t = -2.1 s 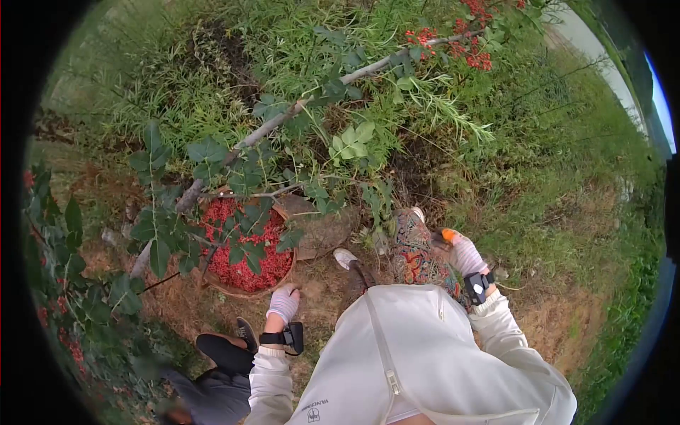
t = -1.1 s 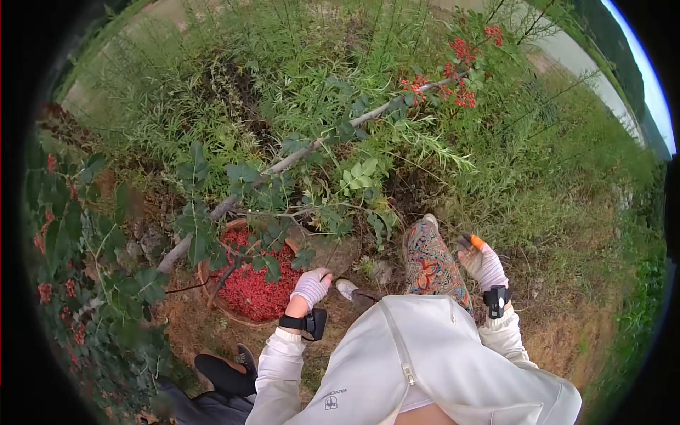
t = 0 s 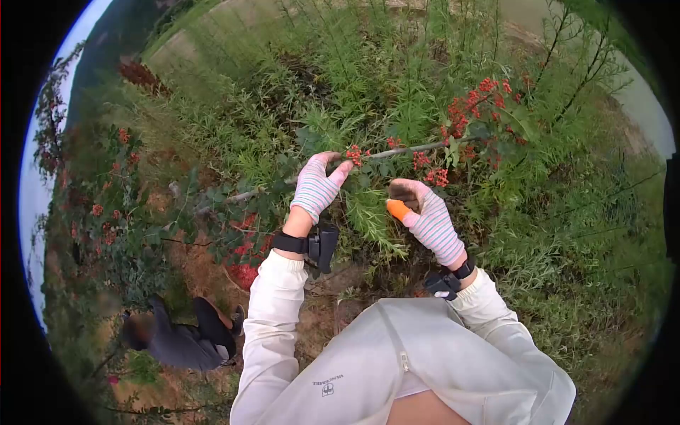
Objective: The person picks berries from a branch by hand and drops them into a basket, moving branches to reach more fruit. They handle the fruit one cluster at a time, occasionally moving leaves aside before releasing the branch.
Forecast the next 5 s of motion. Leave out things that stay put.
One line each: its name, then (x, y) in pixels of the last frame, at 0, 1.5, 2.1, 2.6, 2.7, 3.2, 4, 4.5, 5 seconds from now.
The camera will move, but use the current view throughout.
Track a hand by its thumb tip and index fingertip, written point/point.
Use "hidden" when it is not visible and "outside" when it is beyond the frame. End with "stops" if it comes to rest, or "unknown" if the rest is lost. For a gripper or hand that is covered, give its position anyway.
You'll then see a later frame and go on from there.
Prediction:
long berry branch with leaves: (306, 175) (283, 201) (275, 200) (328, 173) stops
red berry cluster: (355, 155) (359, 172) (362, 172) (364, 186) (342, 214) hidden hidden hidden hidden
red berry cluster: (437, 176) (437, 176) (437, 176) (437, 176) (437, 176) (437, 176) (426, 179) (431, 198) (429, 203)
left hand: (344, 164)/(337, 157) (339, 181)/(338, 179) (342, 190)/(340, 188) (320, 200)/(309, 177) (305, 237)/(297, 213) (230, 312)/(232, 304) (412, 192)/(413, 186) (427, 178)/(430, 178) (425, 189)/(428, 188)
right hand: (397, 208)/(396, 183) (372, 172)/(368, 162) (378, 176)/(375, 164) (391, 195)/(380, 174) (371, 219)/(354, 200) (256, 270)/(255, 269) (433, 167)/(437, 156) (448, 196)/(447, 183) (454, 205)/(448, 193)

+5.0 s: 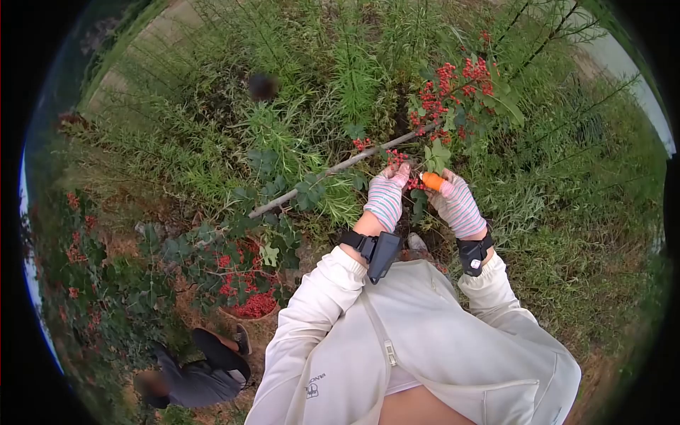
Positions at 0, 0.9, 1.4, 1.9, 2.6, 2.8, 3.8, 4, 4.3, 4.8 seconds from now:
long berry branch with leaves: (305, 186) (305, 186) (305, 186) (305, 186) (305, 186) (248, 206) (264, 194) (264, 194) (258, 197) (256, 202)
red berry cluster: (414, 184) (426, 189) (414, 234) hidden hidden hidden hidden hidden hidden hidden
red berry cluster: (396, 158) (396, 158) (396, 158) (396, 158) (396, 158) (396, 158) (393, 141) (392, 147) (397, 145) hidden
small green leaf sprig: hidden (412, 194) (394, 236) (246, 350) (323, 293) hidden hidden hidden hidden hidden
left hand: (404, 167)/(405, 164) (399, 168)/(402, 162) (389, 246)/(389, 246) (255, 353)/(265, 359) (319, 302)/(309, 292) (339, 290)/(333, 271) (346, 294)/(342, 277) (345, 297)/(341, 280) (343, 300)/(339, 283) (348, 295)/(345, 273)
right hand: (445, 181)/(431, 166) (443, 186)/(434, 174) (447, 220)/(421, 202) (254, 316)/(251, 311) (388, 177)/(382, 145) (390, 157)/(382, 134) (412, 133)/(393, 132) (397, 136)/(387, 132) (398, 131)/(395, 121) (401, 142)/(397, 124)

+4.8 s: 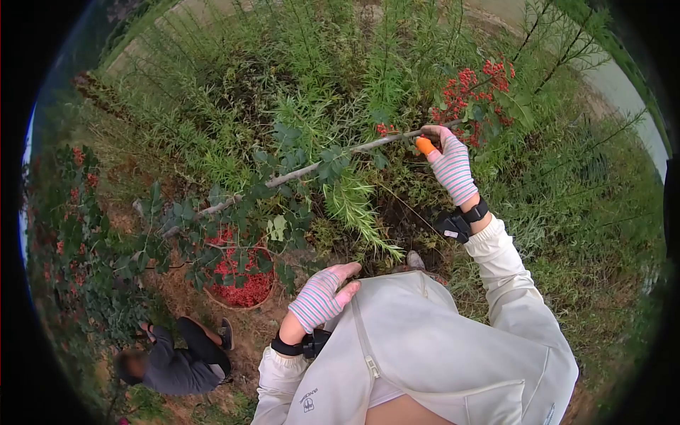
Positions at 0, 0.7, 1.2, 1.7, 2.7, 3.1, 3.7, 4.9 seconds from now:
long berry branch with leaves: (278, 181) (312, 165) stops
red berry cluster: hidden hidden (419, 144) (419, 150) hidden hidden (411, 151) (259, 300)
left hand: (358, 286)/(356, 265) (421, 138)/(413, 146) (407, 143)/(409, 148) (404, 154)/(405, 150) (404, 151)/(412, 155) (417, 145)/(424, 149) (404, 182)/(412, 181) (247, 322)/(251, 315)
right hand: (425, 147)/(424, 130) (442, 146)/(426, 141) (444, 141)/(423, 138) (435, 139)/(423, 132) (444, 153)/(426, 146) (439, 149)/(425, 145) (427, 139)/(407, 134) (262, 308)/(257, 302)

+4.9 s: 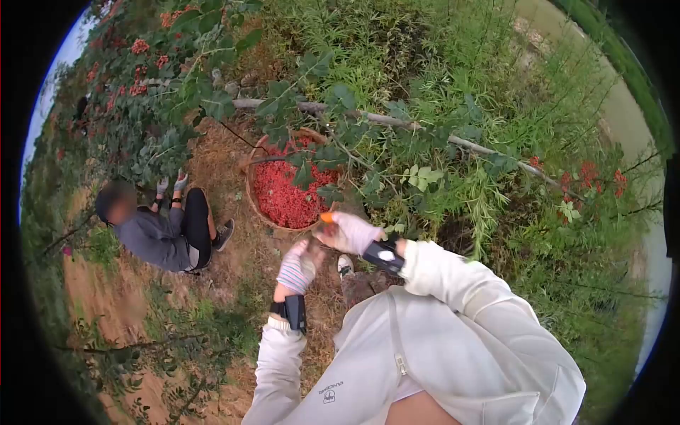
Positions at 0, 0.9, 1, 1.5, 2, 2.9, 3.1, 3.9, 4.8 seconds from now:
long berry branch with leaves: (367, 117) (367, 117) (367, 117) (367, 117) (367, 117) (399, 142) (395, 141) (392, 152) (407, 143)
small red berry cluster: (535, 163) (535, 163) (535, 163) (535, 163) (535, 163) (538, 154) (535, 160) (527, 171) (468, 259)
left hand: (300, 241)/(307, 237) (340, 226)/(337, 229) (347, 238)/(347, 240) (367, 261)/(355, 256) (364, 365)/(440, 365) (528, 153)/(532, 153) (523, 156)/(517, 149) (519, 167)/(513, 162) (452, 243)/(453, 230)
right hand: (327, 238)/(325, 229) (435, 259)/(427, 260) (426, 268)/(423, 259) (450, 243)/(438, 244) (476, 229)/(463, 226) (551, 157)/(542, 137) (551, 163)/(539, 140) (540, 170)/(532, 158) (504, 257)/(469, 242)

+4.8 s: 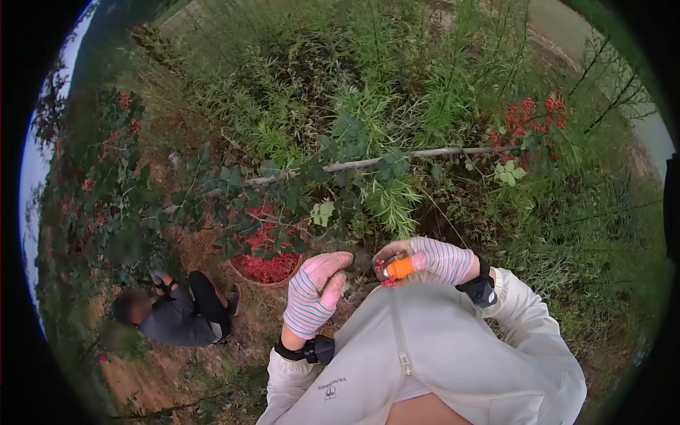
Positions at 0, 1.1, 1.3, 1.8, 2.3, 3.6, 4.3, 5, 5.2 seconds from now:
long berry branch with leaves: (325, 169) (325, 169) (477, 145) (512, 150) (607, 148) (494, 340) (421, 263) (469, 415) (477, 404)
left hand: (342, 274)/(345, 260) (519, 202)/(512, 190) (534, 128)/(531, 143) (539, 134)/(545, 135) (606, 137)/(610, 134) outside outside outside outside
right hand: (403, 271)/(377, 261) (543, 202)/(521, 190) (562, 187)/(539, 176) (549, 188)/(547, 175) (560, 141)/(559, 135) (616, 362)/(623, 344) (589, 378)/(591, 363) (590, 417)/(596, 409) (594, 389)/(598, 377)

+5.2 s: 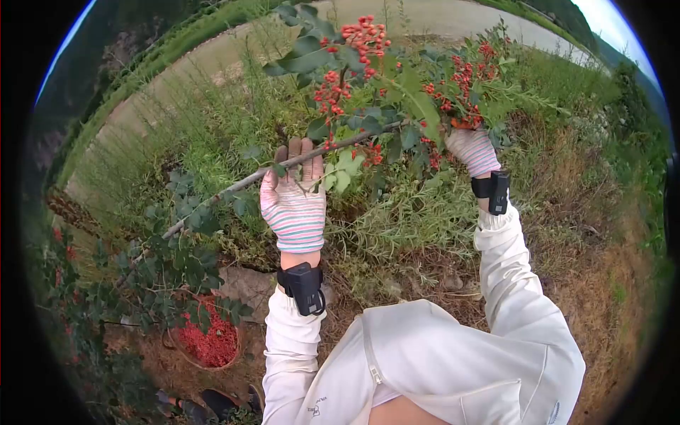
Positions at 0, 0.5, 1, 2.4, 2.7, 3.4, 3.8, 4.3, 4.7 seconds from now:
long berry branch with leaves: (266, 172) (284, 177) (282, 175) (277, 207) stops
small red berry cluster: (372, 155) (372, 155) (372, 155) (372, 155) (383, 191) (392, 194) (386, 200) (380, 198) (380, 203)
left hand: (273, 168)/(284, 147) (288, 173)/(289, 161) (269, 170)/(275, 153) (297, 195)/(304, 186) stops
right hand: (464, 115)/(445, 108) (482, 143)/(476, 134) (489, 153)/(482, 131) (381, 216)/(414, 178) (369, 212)/(409, 184) (382, 207)/(401, 182) (377, 216)/(392, 186) (374, 208)/(386, 192) (392, 209)/(394, 197)

